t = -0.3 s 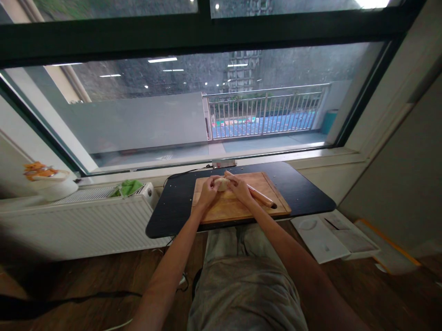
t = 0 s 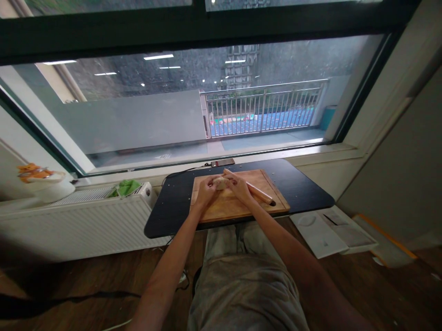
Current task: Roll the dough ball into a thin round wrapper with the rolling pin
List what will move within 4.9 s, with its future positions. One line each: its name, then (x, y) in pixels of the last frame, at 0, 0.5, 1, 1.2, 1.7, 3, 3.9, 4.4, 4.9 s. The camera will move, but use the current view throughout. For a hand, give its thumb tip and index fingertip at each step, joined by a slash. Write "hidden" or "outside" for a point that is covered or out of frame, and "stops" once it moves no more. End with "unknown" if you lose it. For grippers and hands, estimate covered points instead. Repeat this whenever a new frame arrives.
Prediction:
pale dough piece: (220, 183) (220, 184) (220, 182) (219, 182) (220, 183) (222, 187) (221, 184) (227, 194) (229, 195)
left hand: (219, 180)/(221, 178) (221, 180)/(223, 180) (223, 182)/(224, 178) (224, 182)/(223, 179) (219, 179)/(221, 177) (222, 178)/(223, 179) (225, 184)/(226, 181) (228, 198)/(230, 189) (234, 198)/(234, 189)
right hand: (223, 180)/(222, 175) (222, 181)/(220, 181) (224, 179)/(221, 175) (225, 180)/(220, 176) (223, 180)/(222, 171) (223, 180)/(221, 177) (225, 182)/(222, 177) (245, 184)/(239, 183) (250, 190)/(247, 187)

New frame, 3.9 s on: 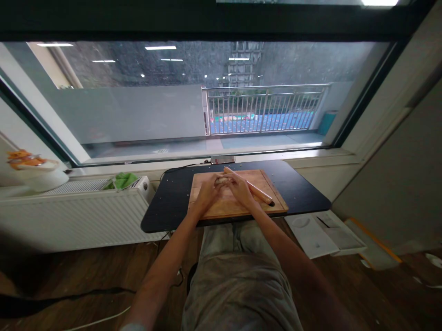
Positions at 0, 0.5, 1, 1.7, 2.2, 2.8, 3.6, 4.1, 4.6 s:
pale dough piece: (222, 182) (227, 192) (230, 193) stops
wooden rolling pin: (248, 185) (247, 184) (246, 183) (229, 190) (230, 193) (228, 190) (230, 190) (231, 193) (229, 187)
left hand: (225, 183)/(226, 180) (228, 196)/(230, 187) (234, 196)/(233, 188) (216, 179)/(217, 174) (217, 188)/(219, 180) (217, 186)/(216, 177) (218, 188)/(214, 182) (216, 190)/(213, 186) (215, 183)/(211, 173)
right hand: (225, 180)/(222, 175) (245, 184)/(239, 182) (249, 189)/(247, 186) (234, 193)/(229, 189) (244, 195)/(238, 188) (244, 187)/(238, 181) (242, 182)/(237, 174) (246, 190)/(239, 186) (240, 174)/(239, 167)

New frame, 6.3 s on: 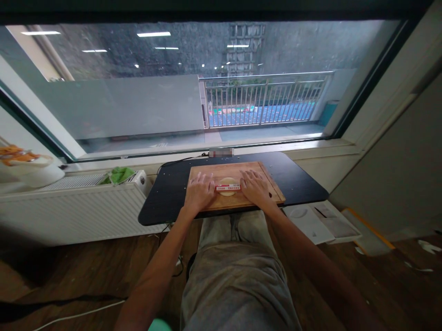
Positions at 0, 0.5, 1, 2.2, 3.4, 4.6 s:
wooden rolling pin: (228, 188) (227, 192) (227, 189) (227, 177) stops
left hand: (212, 183)/(212, 175) (211, 188)/(211, 179) (212, 186)/(211, 173) (214, 166)/(212, 162) (213, 168)/(210, 163) (211, 169)/(210, 167)

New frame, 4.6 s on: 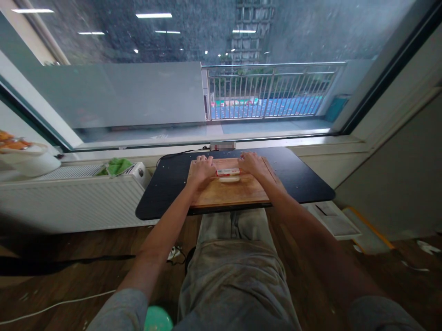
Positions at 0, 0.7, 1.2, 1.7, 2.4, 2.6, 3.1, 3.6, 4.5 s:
wooden rolling pin: (228, 172) (229, 175) (229, 172) (230, 174) (228, 171) (230, 173) (230, 176) (230, 184) (230, 176)
left hand: (213, 163)/(212, 161) (219, 171)/(213, 165) (213, 163)/(210, 162) (217, 173)/(212, 165) (213, 163)/(211, 162) (217, 172)/(212, 164) (216, 172)/(215, 163) (216, 181)/(215, 170) (216, 168)/(215, 166)
right hand: (240, 158)/(242, 159) (244, 161)/(245, 161) (243, 158)/(244, 157) (245, 163)/(247, 160) (242, 158)/(244, 156) (243, 162)/(244, 158) (245, 172)/(243, 172) (245, 177)/(247, 171) (245, 167)/(243, 165)

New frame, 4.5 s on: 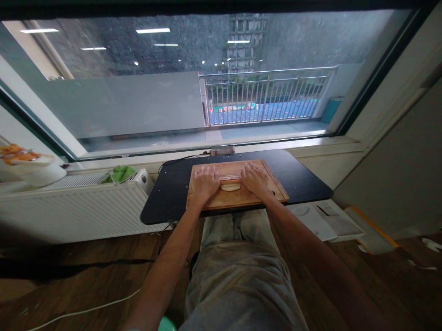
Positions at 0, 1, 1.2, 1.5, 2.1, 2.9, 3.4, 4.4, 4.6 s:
left hand: (217, 172)/(215, 171) (218, 181)/(215, 171) (218, 180)/(213, 171) (217, 181)/(212, 170) (241, 190)/(229, 168) (219, 184)/(220, 174) (219, 173)/(216, 171) (232, 174)/(230, 179) (233, 176)/(229, 181)
right hand: (244, 171)/(243, 169) (241, 173)/(238, 171) (238, 170)/(235, 169) (234, 174)/(232, 174) (238, 176)/(238, 173) (240, 180)/(238, 180) (242, 174)/(240, 174) (236, 190)/(233, 178) (237, 188)/(234, 178)

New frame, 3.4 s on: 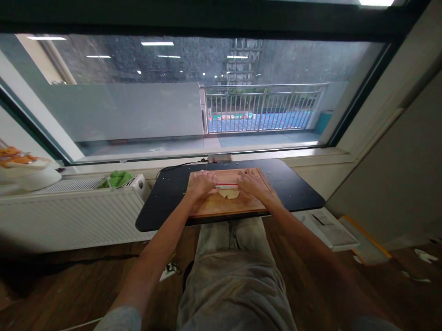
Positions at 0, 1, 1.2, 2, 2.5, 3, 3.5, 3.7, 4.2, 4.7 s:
left hand: (216, 180)/(213, 178) (229, 181)/(227, 186) (230, 184)/(226, 189) (216, 177)/(215, 173) (213, 176)/(211, 176) (210, 178)/(211, 179) (209, 184)/(209, 184) (210, 186)/(209, 186) stops
right hand: (239, 182)/(237, 182) (232, 197)/(230, 185) (234, 195)/(231, 185) (237, 179)/(234, 178) (237, 181)/(234, 178) (236, 180)/(235, 180) (240, 186)/(239, 185) (241, 186)/(241, 187) (242, 185)/(242, 191) (242, 186)/(241, 191)

